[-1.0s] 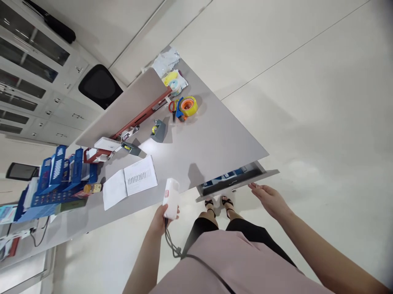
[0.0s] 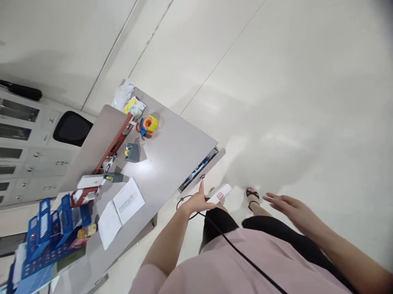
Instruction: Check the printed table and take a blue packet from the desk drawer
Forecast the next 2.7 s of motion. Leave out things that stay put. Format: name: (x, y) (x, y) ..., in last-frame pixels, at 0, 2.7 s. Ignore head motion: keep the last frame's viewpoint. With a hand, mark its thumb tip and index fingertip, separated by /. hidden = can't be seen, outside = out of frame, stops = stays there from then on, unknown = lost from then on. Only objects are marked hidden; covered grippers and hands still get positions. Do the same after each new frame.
white power bank with cable: (220, 195) (237, 9)
left hand: (215, 206)/(200, 181) outside/(231, 21)
right hand: (269, 196)/(274, 203) outside

